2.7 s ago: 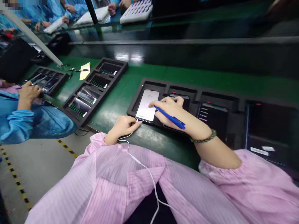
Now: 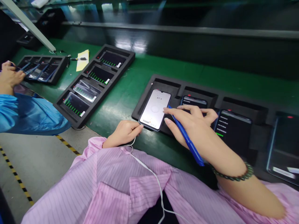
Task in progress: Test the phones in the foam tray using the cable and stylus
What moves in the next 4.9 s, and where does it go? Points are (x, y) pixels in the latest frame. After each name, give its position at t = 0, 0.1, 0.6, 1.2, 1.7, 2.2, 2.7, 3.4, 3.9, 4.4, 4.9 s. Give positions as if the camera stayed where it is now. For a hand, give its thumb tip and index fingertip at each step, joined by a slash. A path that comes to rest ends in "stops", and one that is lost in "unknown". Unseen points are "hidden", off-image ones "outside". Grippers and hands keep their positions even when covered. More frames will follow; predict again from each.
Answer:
blue stylus pen: (186, 136) (182, 127) (184, 120) (187, 136) (186, 134) (183, 116) (178, 110) (206, 136) (174, 101) (176, 97) (190, 134)
left hand: (142, 126)/(138, 135) (142, 126)/(137, 135) (143, 127)/(133, 135) (143, 127)/(132, 134) (144, 126)/(134, 134) (141, 115)/(141, 113) (153, 105)/(152, 97) (143, 123)/(133, 128) (140, 127)/(136, 135) (142, 125)/(142, 135) (141, 155)/(147, 156)
right hand: (167, 118)/(163, 112) (165, 114)/(161, 107) (170, 111)/(164, 104) (169, 120)/(160, 115) (169, 120)/(159, 112) (173, 112)/(167, 107) (170, 107)/(167, 103) (185, 117)/(177, 111) (160, 94)/(160, 94) (161, 91)/(159, 92) (167, 119)/(163, 118)

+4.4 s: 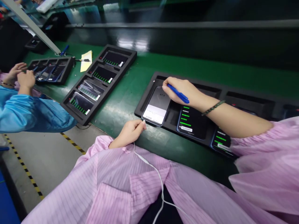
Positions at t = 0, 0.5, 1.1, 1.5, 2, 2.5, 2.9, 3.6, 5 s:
blue stylus pen: (178, 93) (192, 128) (209, 144) outside (153, 127) (153, 128) (176, 140) (163, 118) (193, 97)
white earphone cable: (143, 159) (141, 160) (145, 160) outside (174, 206) (159, 160) (161, 163) (161, 171) (175, 172)
left hand: (145, 122)/(145, 131) (143, 149)/(149, 150) (143, 162)/(141, 163) unknown
right hand: (163, 88)/(162, 89) (169, 114)/(165, 114) (181, 122)/(176, 117) (244, 105)/(238, 104) (144, 119)/(142, 114) (147, 122)/(141, 115) (160, 125)/(158, 122) (160, 102)/(157, 99) (183, 88)/(184, 88)

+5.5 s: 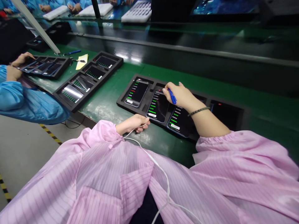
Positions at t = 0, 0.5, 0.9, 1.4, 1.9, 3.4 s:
blue stylus pen: (172, 96) (183, 112) (182, 113) (176, 118) (177, 117) (183, 120)
white earphone cable: (152, 159) (153, 167) (197, 192) (226, 207) (150, 116) (210, 157)
left hand: (148, 119)/(148, 126) (150, 168)/(153, 175) (185, 180)/(175, 181) (230, 216)/(196, 195) (236, 166)/(197, 166) (187, 161)/(176, 165)
right hand: (163, 91)/(164, 93) (168, 102)/(170, 102) (167, 103)/(169, 102) (164, 107)/(165, 107) (161, 108)/(166, 105) (166, 106)/(169, 101)

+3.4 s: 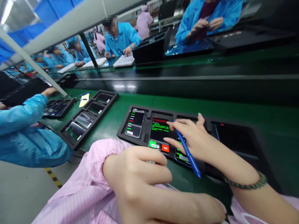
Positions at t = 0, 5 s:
white earphone cable: (229, 219) (182, 203)

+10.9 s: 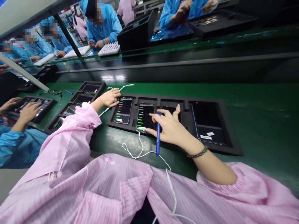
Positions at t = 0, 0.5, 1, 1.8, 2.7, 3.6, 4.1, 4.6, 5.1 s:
blue stylus pen: (158, 133) (167, 132) (206, 128) (253, 129) hidden (250, 128) (247, 133) (179, 144) (182, 137)
white earphone cable: (164, 161) (164, 161) (164, 161) (164, 161) (164, 161) (164, 161) (164, 161) (162, 170) (163, 167)
bundle of white cables: (110, 100) (108, 102) (109, 103) (101, 114) (99, 123) (105, 111) (105, 110) (104, 119) (104, 119)
left hand: (118, 104)/(114, 103) (116, 95)/(117, 91) (119, 101)/(116, 101) (102, 116)/(100, 112) (99, 127)/(97, 127) (109, 108)/(111, 108) (109, 106)/(109, 101) (140, 136)/(129, 143) (145, 136)/(136, 144)
right hand: (146, 128)/(149, 122) (152, 124)/(160, 122) (188, 118)/(194, 115) (239, 110)/(232, 116) (235, 114)/(234, 119) (234, 115)/(234, 118) (229, 117)/(234, 118) (158, 129)/(154, 122) (160, 126)/(159, 120)

